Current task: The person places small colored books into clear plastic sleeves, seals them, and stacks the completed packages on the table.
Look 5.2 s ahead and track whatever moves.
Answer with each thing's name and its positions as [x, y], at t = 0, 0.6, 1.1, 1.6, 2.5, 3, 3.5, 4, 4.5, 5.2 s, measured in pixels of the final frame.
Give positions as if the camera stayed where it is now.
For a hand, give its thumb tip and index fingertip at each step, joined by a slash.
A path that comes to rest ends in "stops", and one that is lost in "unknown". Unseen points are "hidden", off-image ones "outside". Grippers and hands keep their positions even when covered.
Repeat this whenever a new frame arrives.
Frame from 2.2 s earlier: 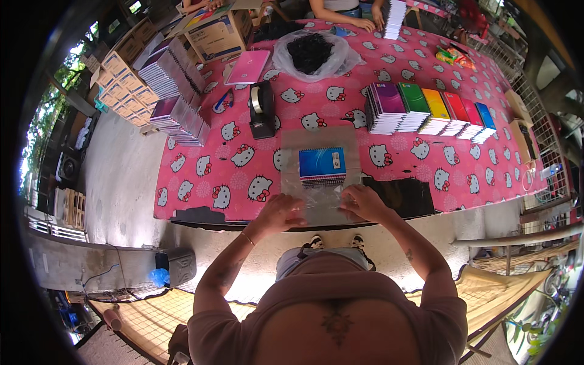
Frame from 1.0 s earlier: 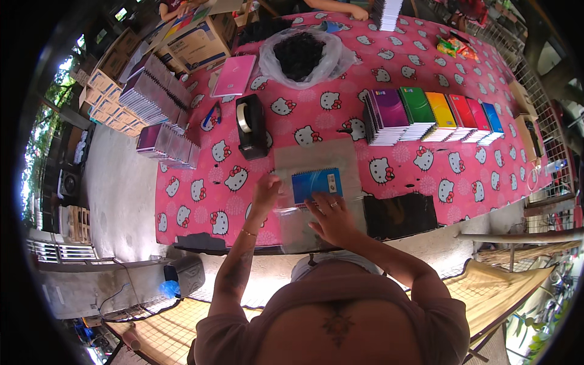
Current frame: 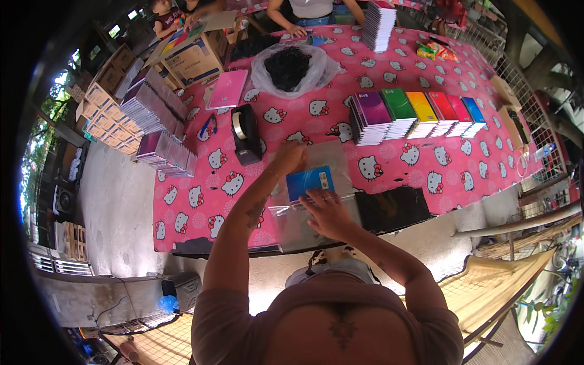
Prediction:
left hand: [304, 155]/[304, 153] [302, 154]/[301, 150] [303, 155]/[304, 150] [305, 167]/[307, 165] [311, 196]/[311, 181] [241, 145]/[240, 145] [251, 169]/[250, 174] [308, 195]/[294, 199] [291, 191]/[291, 179] [238, 158]/[238, 160]
right hand: [312, 221]/[304, 199] [312, 221]/[302, 200] [314, 219]/[303, 199] [310, 217]/[302, 197] [322, 199]/[318, 184] [325, 205]/[321, 187] [325, 203]/[322, 188] [314, 204]/[315, 185] [327, 146]/[324, 159] [308, 192]/[302, 178]

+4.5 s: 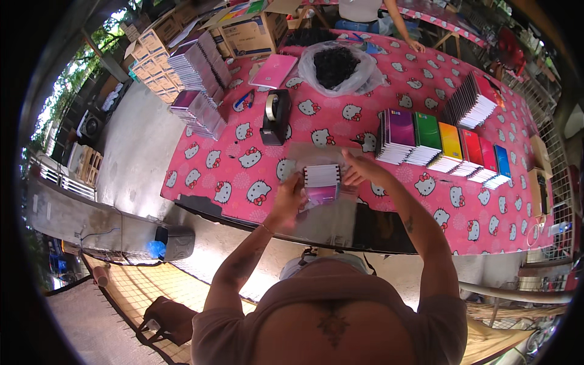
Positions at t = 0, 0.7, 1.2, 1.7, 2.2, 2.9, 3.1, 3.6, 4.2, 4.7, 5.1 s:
left hand: [298, 183]/[301, 171] [261, 138]/[260, 140] [263, 134]/[262, 134] [267, 144]/[266, 142] [299, 172]/[304, 167] [313, 169]/[311, 145] [310, 172]/[313, 158] [314, 180]/[316, 155] [316, 173]/[317, 160] [260, 128]/[257, 129] [256, 137]/[255, 139]
right hand: [343, 150]/[339, 163] [309, 187]/[307, 172] [311, 188]/[311, 170] [307, 189]/[310, 171] [323, 186]/[330, 162] [330, 174]/[331, 155] [318, 165]/[315, 150] [324, 188]/[321, 163] [325, 176]/[328, 157] [323, 174]/[328, 161] [325, 177]/[326, 156]

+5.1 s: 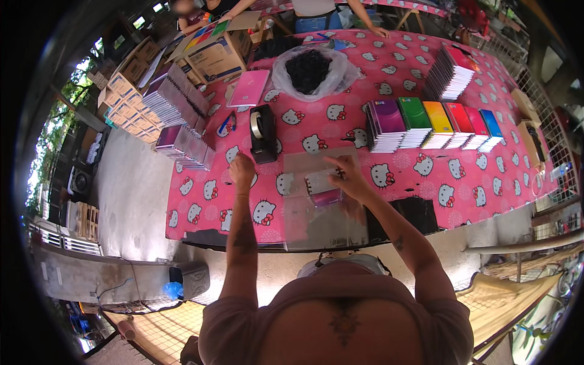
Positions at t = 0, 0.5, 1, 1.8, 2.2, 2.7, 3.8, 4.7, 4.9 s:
stack of small spiral notebooks: [323, 188] [329, 186] [336, 192] [326, 195] [306, 202] [309, 212] [332, 210] [343, 192] [331, 198]
clear plastic wrapping sheet: [323, 186] [323, 183] [329, 186] [334, 190] [331, 193] [330, 195] [333, 192] [345, 190] [335, 191]
left hand: [250, 156]/[249, 158] [326, 167]/[324, 172] [335, 191]/[324, 159] [255, 143]/[253, 144] [256, 160]/[255, 158] [314, 186]/[319, 180] [324, 194]/[328, 176] [281, 151]/[276, 147] [259, 144]/[259, 145]
right hand: [328, 180]/[325, 160] [330, 177]/[332, 153] [331, 205]/[319, 207] [341, 176]/[340, 164] [320, 203]/[320, 185] [325, 202]/[329, 178] [338, 195]/[336, 179] [340, 184]/[338, 173] [343, 185]/[336, 173]

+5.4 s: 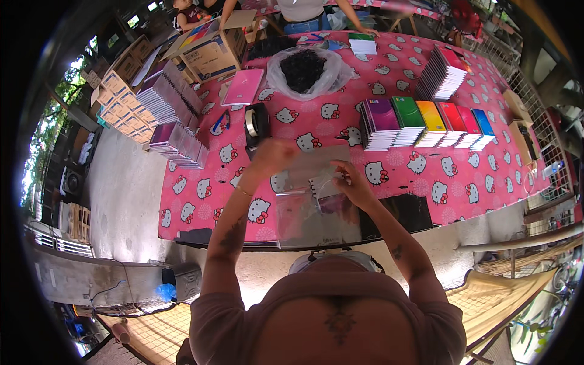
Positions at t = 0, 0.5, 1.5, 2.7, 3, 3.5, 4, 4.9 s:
stack of small spiral notebooks: [328, 193] [325, 191] [163, 132] [157, 132] stops
clear plastic wrapping sheet: [328, 191] [325, 189] [163, 131] hidden hidden hidden hidden hidden
blue spiral notebook: [483, 122] [483, 122] [483, 122] [468, 184] [466, 179] [466, 179] [466, 179] hidden
blue spiral notebook: hidden hidden hidden [508, 149] [477, 179] [498, 163] [498, 163] hidden
pink spiral notebook: [468, 120] [468, 120] [468, 120] [468, 120] [473, 118] [465, 185] [479, 188] [479, 188]
red spiral notebook: [451, 116] [451, 116] [451, 116] [451, 116] [451, 116] [461, 155] [449, 183] hidden
green spiral notebook: [408, 111] [408, 111] [408, 111] [408, 111] [408, 111] [408, 111] [425, 107] [509, 158]
yellow spiral notebook: [431, 116] [431, 116] [431, 116] [431, 116] [431, 116] [431, 116] [429, 114] [429, 150]
left hand: [288, 158]/[285, 156] [302, 180]/[308, 169] [187, 140]/[179, 142] [489, 149]/[490, 141] [458, 164]/[454, 160] [459, 144]/[459, 136] [412, 131]/[414, 116] [435, 169]/[443, 149]
right hand: [334, 181]/[333, 162] [341, 179]/[342, 162] [397, 186]/[401, 178] [463, 184]/[462, 181] [460, 143]/[462, 131] [463, 178]/[461, 175] [430, 129]/[432, 117] [450, 137]/[451, 122]

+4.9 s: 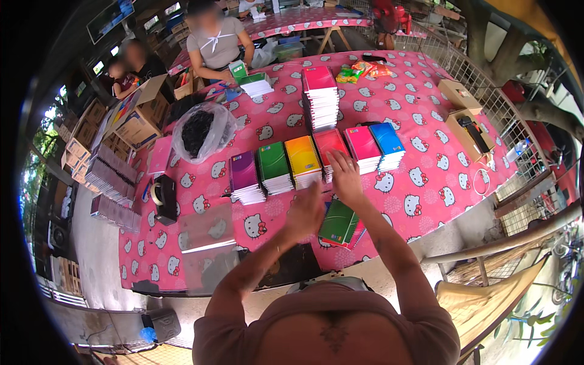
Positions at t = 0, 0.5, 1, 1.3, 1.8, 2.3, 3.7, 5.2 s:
yellow spiral notebook: [308, 193] [340, 221] [334, 219] [345, 213] hidden hidden hidden hidden
purple spiral notebook: [244, 171] [244, 171] [233, 172] [329, 227] [321, 221] hidden hidden hidden
stack of small spiral notebooks: hidden [345, 224] [337, 220] [340, 221] [322, 223] [263, 258] [221, 256] [208, 245]
left hand: [319, 213]/[321, 190] [319, 235]/[325, 223] [234, 177]/[221, 173] [328, 218]/[335, 213] [314, 224]/[310, 212] [266, 273]/[253, 249] [209, 251]/[215, 250] [202, 285]/[202, 281]
right hand: [335, 171]/[331, 154] [365, 217]/[361, 205] [350, 224]/[362, 209] [360, 212]/[361, 208] [321, 218]/[326, 213] [277, 266]/[283, 231] [236, 255]/[238, 251] [236, 280]/[235, 278]

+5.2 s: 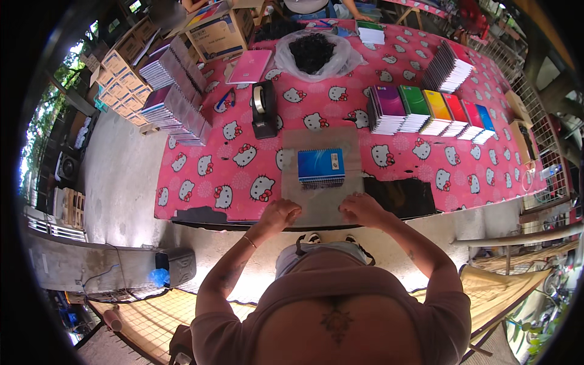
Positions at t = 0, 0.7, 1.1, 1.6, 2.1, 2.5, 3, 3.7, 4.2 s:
clear plastic wrapping sheet: [320, 189] [316, 172] [319, 166] [319, 160] [326, 157] [331, 161] [325, 153] [318, 161] [321, 167]
left hand: [297, 214]/[298, 209] [284, 163]/[284, 161] [309, 145]/[306, 150] [318, 136]/[321, 130] [316, 134]/[316, 132] [311, 151]/[315, 147] [316, 169]/[316, 164] [321, 171]/[321, 161] [319, 169]/[321, 160]
right hand: [346, 210]/[345, 208] [320, 191]/[321, 173] [312, 196]/[312, 178] [314, 194]/[311, 177] [315, 194]/[310, 176] [314, 192]/[311, 174] [319, 186]/[320, 173] [324, 161]/[319, 146] [374, 173]/[378, 161]

